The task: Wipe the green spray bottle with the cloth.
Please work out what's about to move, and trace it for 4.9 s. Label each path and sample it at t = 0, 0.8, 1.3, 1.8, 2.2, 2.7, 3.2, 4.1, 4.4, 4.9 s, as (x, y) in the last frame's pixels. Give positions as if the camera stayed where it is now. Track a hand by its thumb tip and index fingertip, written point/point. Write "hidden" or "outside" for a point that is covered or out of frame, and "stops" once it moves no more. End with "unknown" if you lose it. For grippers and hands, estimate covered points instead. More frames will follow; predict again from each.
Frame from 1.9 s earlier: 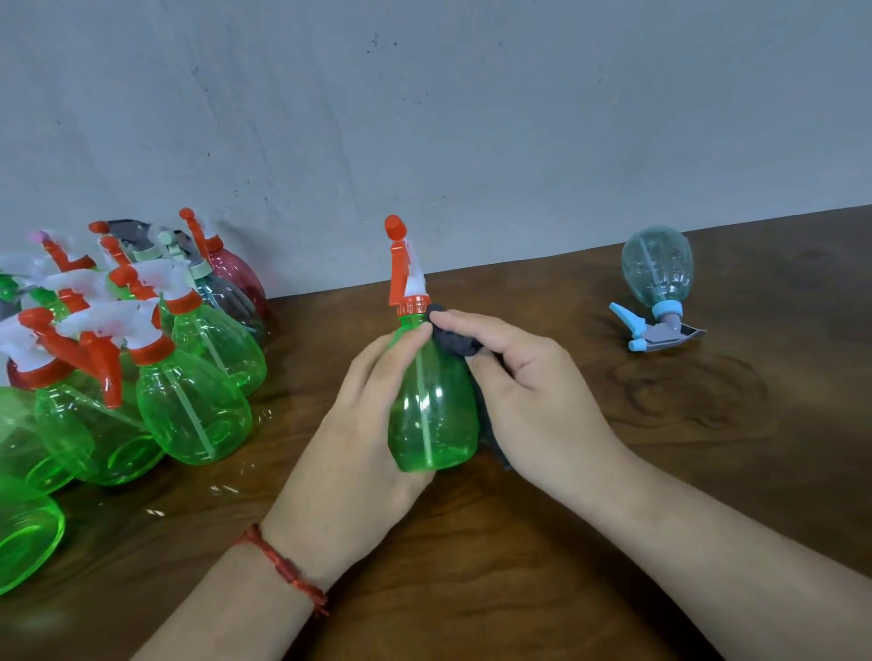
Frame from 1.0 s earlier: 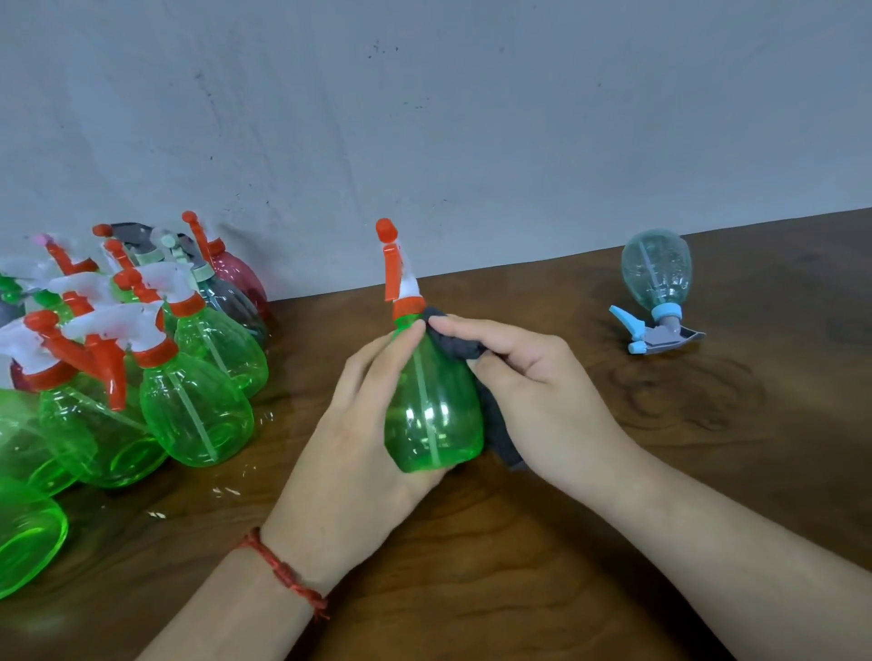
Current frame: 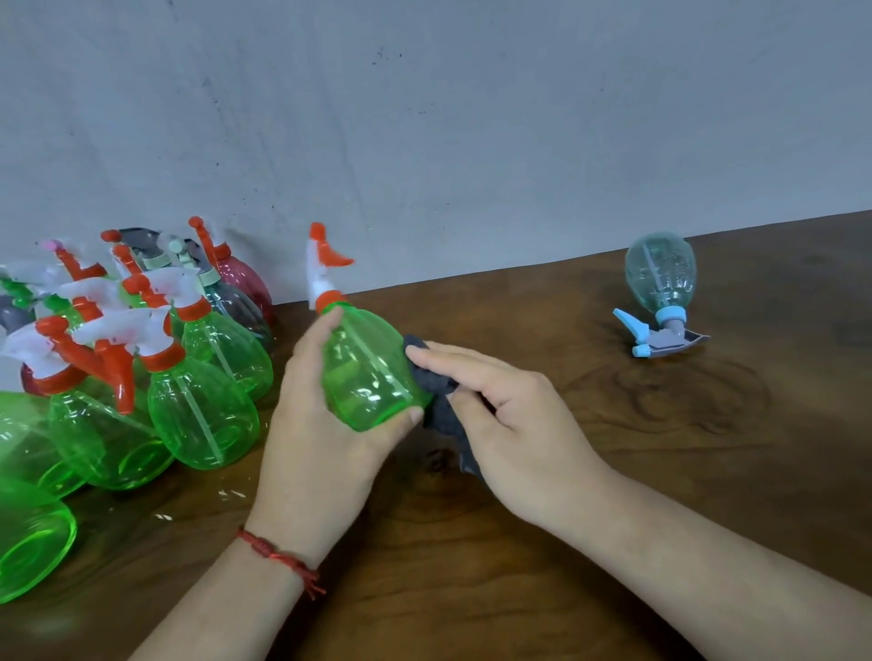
green spray bottle with orange and white trigger: (361, 354) (430, 383) (398, 370) (434, 387) (363, 369) (446, 392) (463, 413) (400, 366) (400, 362) (384, 356)
dark gray cloth: (443, 405) (466, 363) (439, 379) (500, 404) (401, 389) (509, 398) (474, 350) (491, 387) (487, 382) (476, 369)
left hand: (424, 420)/(356, 313) (459, 452)/(426, 336) (438, 444)/(393, 324) (463, 473)/(430, 341) (423, 436)/(399, 341) (459, 482)/(429, 334) (457, 458)/(449, 356) (428, 417)/(387, 312) (427, 415)/(382, 307) (417, 403)/(369, 296)
right hand: (463, 382)/(416, 345) (483, 366)/(433, 332) (460, 382)/(407, 352) (487, 360)/(447, 326) (442, 411)/(377, 400) (485, 356)/(448, 330) (478, 367)/(445, 338) (486, 343)/(444, 292) (496, 332)/(451, 286) (495, 346)/(449, 306)

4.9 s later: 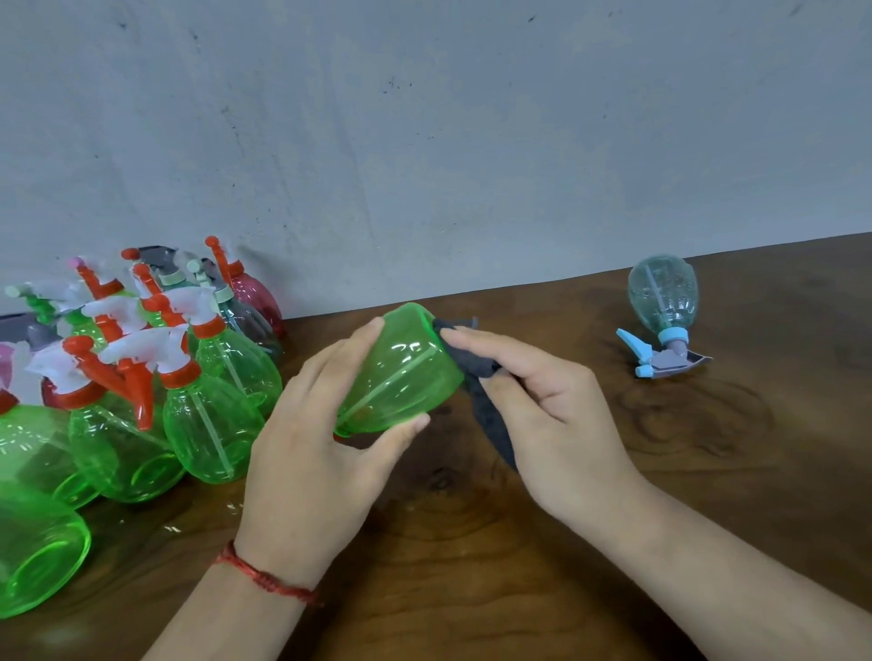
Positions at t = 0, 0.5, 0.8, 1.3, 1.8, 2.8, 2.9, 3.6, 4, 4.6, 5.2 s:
green spray bottle with orange and white trigger: (392, 379) (399, 360) (432, 376) (421, 388) (460, 422) (438, 403) (447, 409) (446, 440) (452, 431) (407, 393) (437, 412)
dark gray cloth: (481, 393) (491, 407) (493, 410) (487, 397) (477, 317) (517, 363) (512, 368) (526, 427) (527, 417) (530, 408) (494, 338)
left hand: (424, 424)/(379, 320) (379, 413)/(385, 319) (417, 451)/(419, 373) (468, 476)/(404, 333) (506, 509)/(458, 354) (470, 492)/(429, 336) (479, 497)/(442, 341) unknown
right hand: (499, 370)/(456, 332) (503, 371)/(464, 335) (502, 376)/(458, 343) (493, 362)/(467, 312) (493, 362)/(452, 326) (531, 334)/(514, 298) (527, 337)/(510, 301) (481, 359)/(461, 355) (480, 364)/(474, 352) (525, 349)/(502, 355) (517, 352)/(488, 328)

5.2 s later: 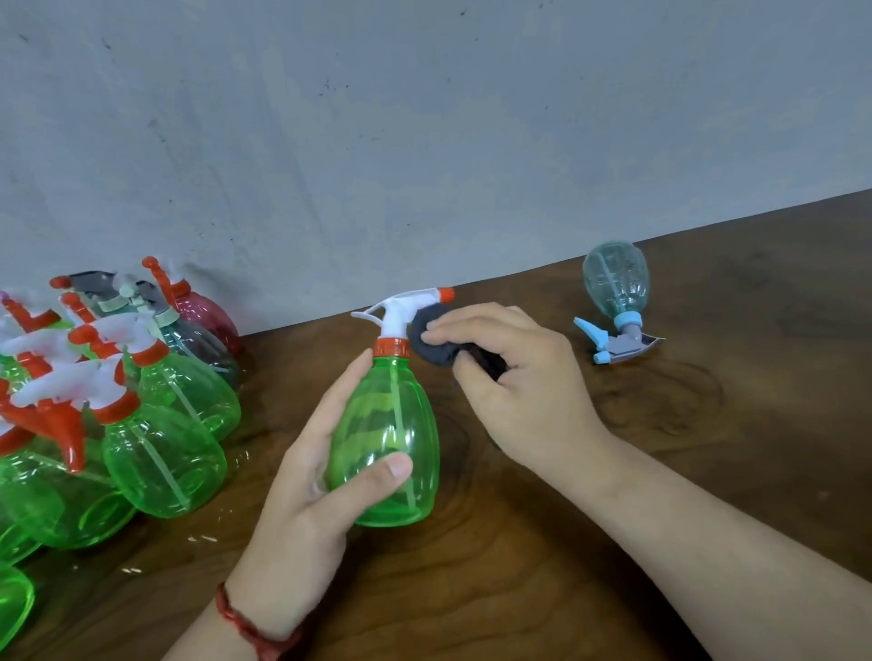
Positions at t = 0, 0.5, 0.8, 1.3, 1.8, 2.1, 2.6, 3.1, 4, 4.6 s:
green spray bottle with orange and white trigger: (386, 423) (371, 420) (355, 394) (354, 386) (362, 406) (376, 396) (350, 395) (369, 401) (409, 441) (383, 423)
dark gray cloth: (443, 341) (467, 381) (441, 421) (445, 418) (414, 420) (457, 396) (429, 435) (451, 406) (464, 375) (486, 355)
left hand: (417, 470)/(382, 360) (382, 472)/(370, 359) (373, 424)/(322, 339) (323, 411)/(330, 373) (419, 446)/(343, 358) (376, 440)/(352, 366) (399, 440)/(339, 352) (399, 457)/(371, 372) (427, 483)/(389, 363) (392, 462)/(347, 349)
right hand: (468, 353)/(434, 331) (463, 346)/(447, 313) (438, 393)/(420, 364) (438, 382)/(436, 358) (410, 419)/(388, 381) (453, 359)/(452, 324) (418, 390)/(405, 355) (442, 353)/(415, 317) (469, 333)/(433, 297) (503, 320)/(468, 292)

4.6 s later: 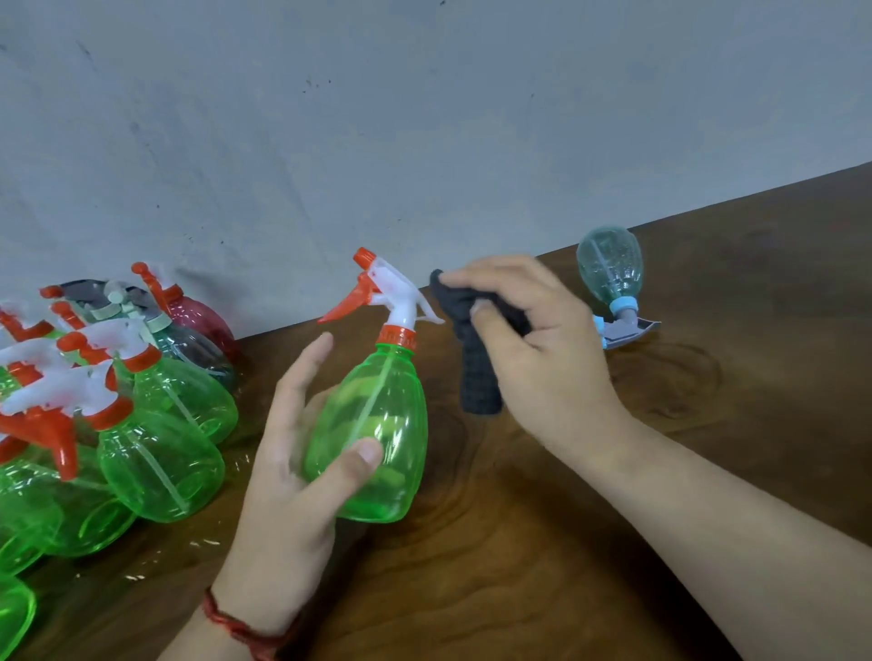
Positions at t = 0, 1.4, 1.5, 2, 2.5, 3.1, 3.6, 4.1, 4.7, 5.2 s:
green spray bottle with orange and white trigger: (373, 416) (357, 404) (343, 391) (301, 380) (315, 384) (367, 387) (208, 458) (34, 597) (25, 571) (25, 571)
dark gray cloth: (477, 343) (423, 377) (425, 396) (405, 422) (416, 435) (433, 415) (320, 534) outside outside outside
left hand: (384, 454)/(335, 343) (359, 435)/(339, 354) (325, 416)/(324, 348) (276, 370)/(324, 347) (298, 375)/(337, 357) (355, 403)/(324, 343) (197, 508)/(120, 418) outside outside outside
right hand: (492, 307)/(455, 281) (447, 357)/(405, 340) (447, 362)/(401, 348) (401, 406)/(386, 382) (411, 387)/(393, 370) (427, 365)/(391, 341) (272, 439)/(208, 408) (40, 626)/outside (72, 564)/(38, 583) (327, 557)/(247, 559)

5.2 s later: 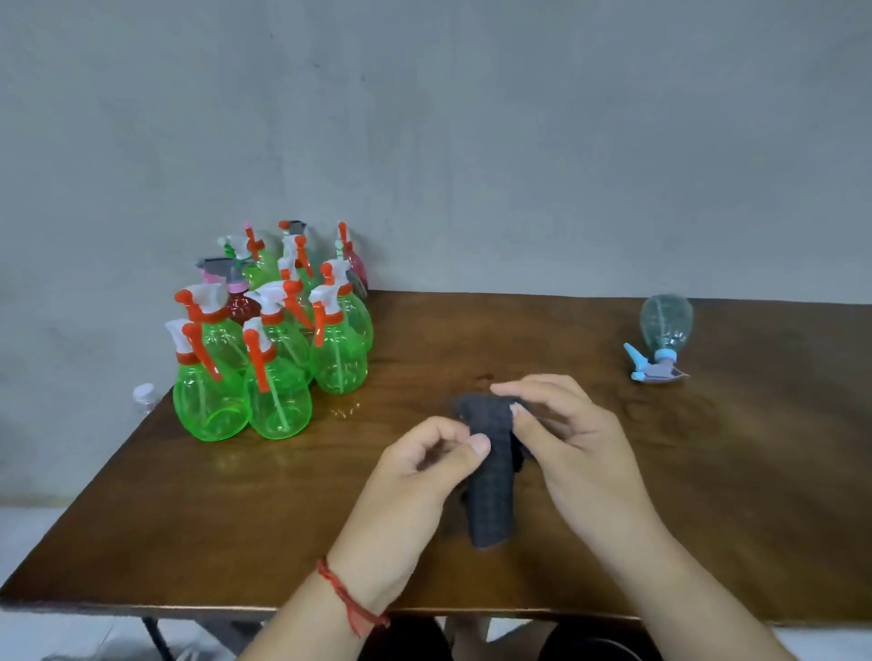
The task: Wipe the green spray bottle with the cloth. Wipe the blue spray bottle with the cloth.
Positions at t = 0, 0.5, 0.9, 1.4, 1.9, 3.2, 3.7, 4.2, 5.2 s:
dark gray cloth: (489, 466) (645, 479) (659, 485) (646, 522) (620, 505) (745, 420) (733, 420) (737, 431) (544, 350)
blue spray bottle with gray and blue trigger: (665, 334) (665, 334) (665, 334) (665, 334) (665, 334) (665, 334) (610, 342) (539, 352) (505, 352)
left hand: (488, 439)/(475, 459) (600, 462)/(603, 466) (656, 482)/(645, 500) (656, 494)/(646, 474) (610, 454)/(604, 466) (658, 345)/(700, 327) unknown
right hand: (510, 409)/(492, 393) (666, 427)/(648, 403) (683, 438)/(669, 412) (670, 461)/(659, 435) (667, 473)/(663, 473) (760, 415)/(757, 401) (739, 413)/(738, 402) (745, 426)/(744, 410) (547, 343)/(539, 321)

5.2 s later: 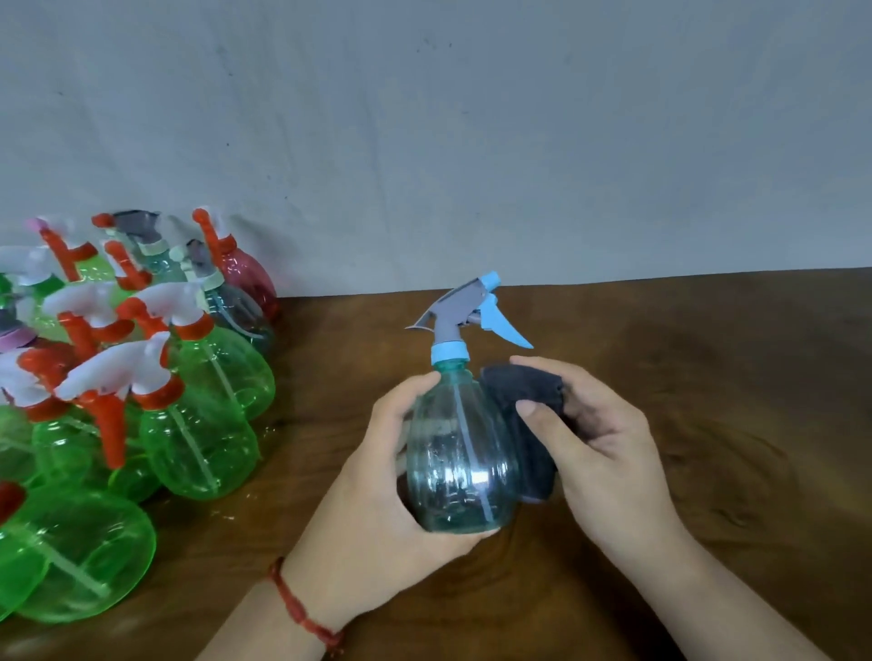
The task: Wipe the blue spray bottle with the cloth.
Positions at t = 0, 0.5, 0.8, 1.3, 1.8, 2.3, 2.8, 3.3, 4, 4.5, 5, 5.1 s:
dark gray cloth: (526, 423) (508, 419) (485, 457) (513, 439) (529, 419) (495, 462) (513, 441) (522, 424) (480, 463) (548, 441) (501, 458) (489, 469)
blue spray bottle with gray and blue trigger: (459, 433) (461, 436) (403, 406) (448, 423) (477, 445) (414, 405) (454, 429) (483, 445) (397, 398) (484, 445) (432, 419) (405, 409)
left hand: (505, 532)/(449, 376) (497, 532)/(451, 385) (475, 494)/(393, 362) (497, 512)/(444, 375) (512, 544)/(485, 400) (486, 498)/(411, 368) (503, 519)/(454, 382) (513, 523)/(491, 398) (471, 478)/(390, 357) (526, 556)/(489, 398) (494, 507)/(436, 384) (480, 489)/(405, 371)
right hand: (530, 407)/(514, 372) (527, 428)/(492, 389) (522, 449)/(473, 417) (533, 430)/(494, 392) (547, 422)/(514, 382) (532, 452)/(474, 417) (544, 434)/(496, 390) (542, 423)/(502, 384) (516, 461)/(458, 421) (550, 408)/(511, 378) (528, 443)/(477, 410) (515, 452)/(465, 422)

